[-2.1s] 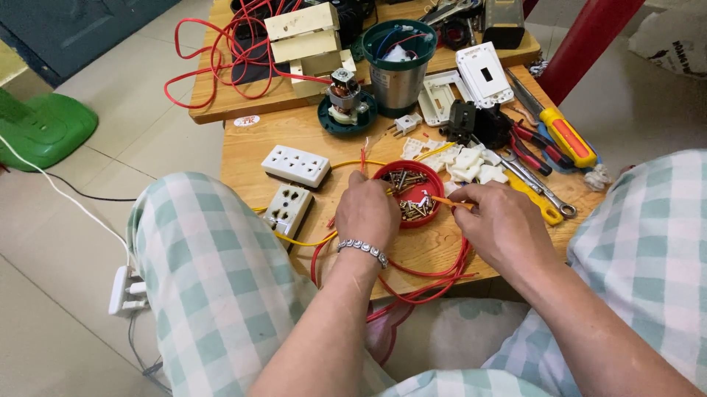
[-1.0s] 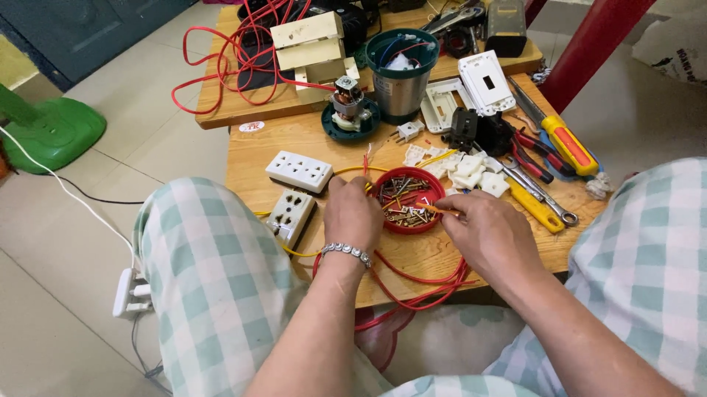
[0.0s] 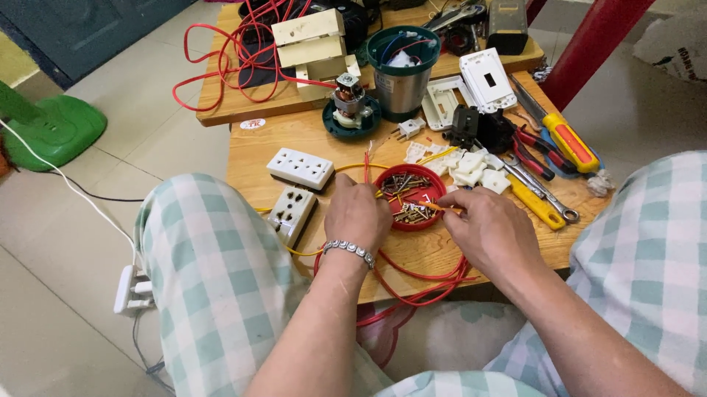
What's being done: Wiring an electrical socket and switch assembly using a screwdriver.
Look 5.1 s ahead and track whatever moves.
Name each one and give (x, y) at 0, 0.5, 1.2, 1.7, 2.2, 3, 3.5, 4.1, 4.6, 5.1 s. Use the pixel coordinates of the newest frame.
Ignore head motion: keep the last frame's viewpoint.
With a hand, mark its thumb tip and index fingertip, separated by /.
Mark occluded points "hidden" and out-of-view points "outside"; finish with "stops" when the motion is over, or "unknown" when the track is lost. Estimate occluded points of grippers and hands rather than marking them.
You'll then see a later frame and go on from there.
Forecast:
small orange screwdriver: (442, 208) (443, 206) (439, 198) (437, 202) (438, 202) (437, 203) (435, 203) (440, 196) (446, 197) (427, 189)
cream socket strip with black base: (292, 215) (292, 215) (292, 215) (292, 215) (292, 215) (292, 215) (327, 200) (344, 181) (356, 160) (368, 169)
yellow wire: (302, 253) (300, 255) (301, 240) (292, 228) (307, 173) stops
left hand: (376, 203)/(376, 198) (378, 210)/(383, 207) (366, 194)/(370, 177) (368, 176)/(373, 182) (327, 191)/(324, 171) (330, 194)/(309, 188) (322, 212)/(311, 193) (333, 159)/(301, 155) (333, 146)/(338, 170) (339, 161)/(358, 180)
right hand: (450, 213)/(443, 205) (448, 213)/(442, 205) (452, 209)/(443, 196) (445, 214)/(437, 203) (448, 216)/(439, 203) (452, 215)/(440, 204) (450, 215)/(440, 205) (454, 209)/(445, 195) (448, 212)/(443, 194) (445, 204)/(432, 192)

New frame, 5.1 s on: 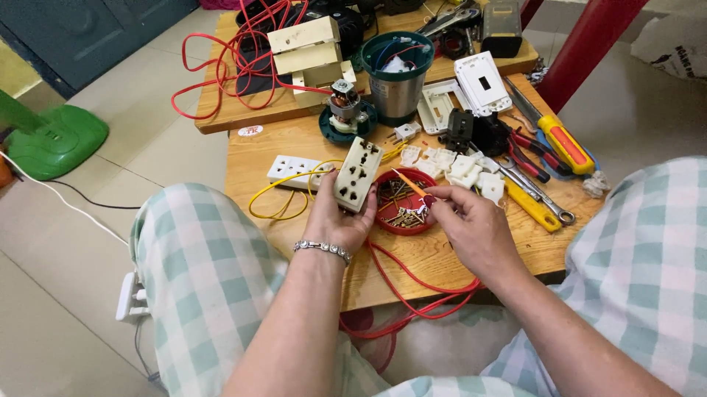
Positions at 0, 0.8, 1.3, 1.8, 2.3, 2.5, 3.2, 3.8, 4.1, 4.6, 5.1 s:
small orange screwdriver: (420, 192) (411, 203) (448, 206) (466, 212) (466, 212) (458, 216) (448, 206) (419, 191) (417, 194) (428, 212) (423, 208)
cream socket strip with black base: (357, 174) (381, 168) (386, 176) (412, 190) (413, 196) (403, 199) (383, 190) (376, 197) stops
left hand: (333, 165)/(353, 184) (373, 156)/(371, 166) (367, 157)/(364, 176) (405, 180)/(401, 182) (372, 170)/(367, 183) (388, 159)/(380, 161) (397, 187)/(383, 162) (387, 196)/(374, 179) (382, 197)/(371, 176) (380, 201)/(379, 173) (382, 208)/(381, 183)
right hand: (437, 207)/(425, 196) (422, 213)/(410, 217) (440, 187)/(432, 192) (448, 167)/(451, 187) (446, 174)/(460, 187) (436, 180)/(449, 188) (442, 182)/(437, 182) (434, 206)/(422, 190) (432, 206)/(421, 190) (431, 205)/(429, 217) (438, 225)/(426, 210)

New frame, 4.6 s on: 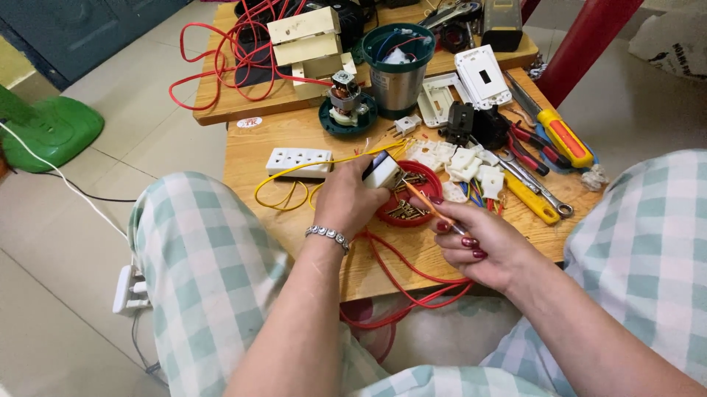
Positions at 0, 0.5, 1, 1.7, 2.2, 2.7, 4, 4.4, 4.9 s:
left hand: (381, 194)/(380, 167) (383, 201)/(382, 176) (385, 203)/(381, 176) (385, 199)/(382, 173) (382, 203)/(381, 181) (385, 201)/(381, 174) (386, 203)/(378, 174) stops
right hand: (433, 199)/(430, 210) (439, 218)/(427, 203) (433, 212)/(422, 204) (434, 205)/(420, 203) (430, 209)/(419, 206) (429, 214)/(417, 208) (437, 219)/(415, 191) (430, 211)/(413, 207) (428, 212)/(417, 208)

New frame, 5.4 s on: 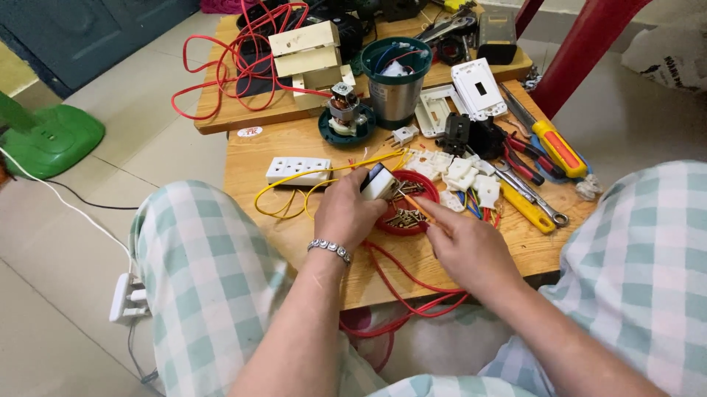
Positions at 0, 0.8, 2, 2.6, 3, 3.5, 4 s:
small orange screwdriver: (421, 211) (433, 223) (420, 221) (424, 219) (427, 211) stops
right hand: (435, 234)/(415, 203) (434, 220)/(421, 207) (427, 222)/(424, 226) (430, 215)/(420, 220) (431, 232)/(421, 203) (434, 226)/(423, 203) (430, 227)/(425, 210)

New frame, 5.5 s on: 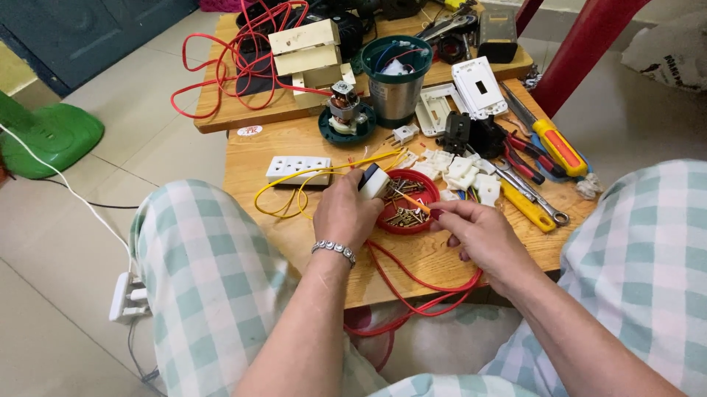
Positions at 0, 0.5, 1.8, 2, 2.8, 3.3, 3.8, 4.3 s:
small orange screwdriver: (422, 206) (426, 211) (425, 190) (426, 190) (427, 203) (432, 194) (417, 202) (418, 197)
cream socket strip with black base: (373, 183) (374, 184) (379, 186) (379, 187) (349, 177) (363, 182) (349, 172) (348, 157)
left hand: (374, 207)/(363, 175) (375, 207)/(365, 175) (378, 210)/(374, 187) (377, 212)/(375, 189) (364, 179)/(347, 171) (366, 160)/(346, 166) (352, 150)/(311, 137) (347, 153)/(307, 159)
right hand: (441, 221)/(429, 208) (436, 230)/(431, 213) (405, 207)/(408, 199) (402, 207)/(407, 198) (419, 220)/(421, 214) (415, 208)/(420, 226) (401, 215)/(405, 231) (405, 209)/(403, 218)

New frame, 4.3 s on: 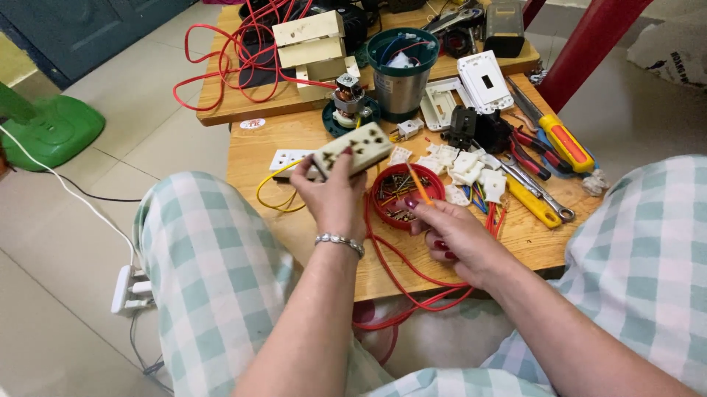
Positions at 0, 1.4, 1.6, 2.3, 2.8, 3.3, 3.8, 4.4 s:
small orange screwdriver: (423, 192) (426, 188) (415, 193) (428, 207) (419, 205) (417, 200) (421, 211) (415, 197)
cream socket strip with black base: (352, 151) (381, 177) (375, 170) (382, 171) (387, 174) (385, 172) (385, 173) (381, 168)
left hand: (352, 146)/(312, 153) (391, 193)/(375, 164) (378, 193)/(367, 163) (379, 194)/(373, 158) (379, 199)/(377, 165) (376, 198)/(372, 163) (375, 198)/(374, 164) (378, 193)/(367, 162)
right hand: (411, 204)/(408, 213) (430, 192)/(419, 181) (432, 208)/(416, 190) (434, 202)/(421, 202) (425, 211)/(411, 213) (431, 217)/(420, 201) (425, 209)/(423, 218) (425, 212)/(414, 201)

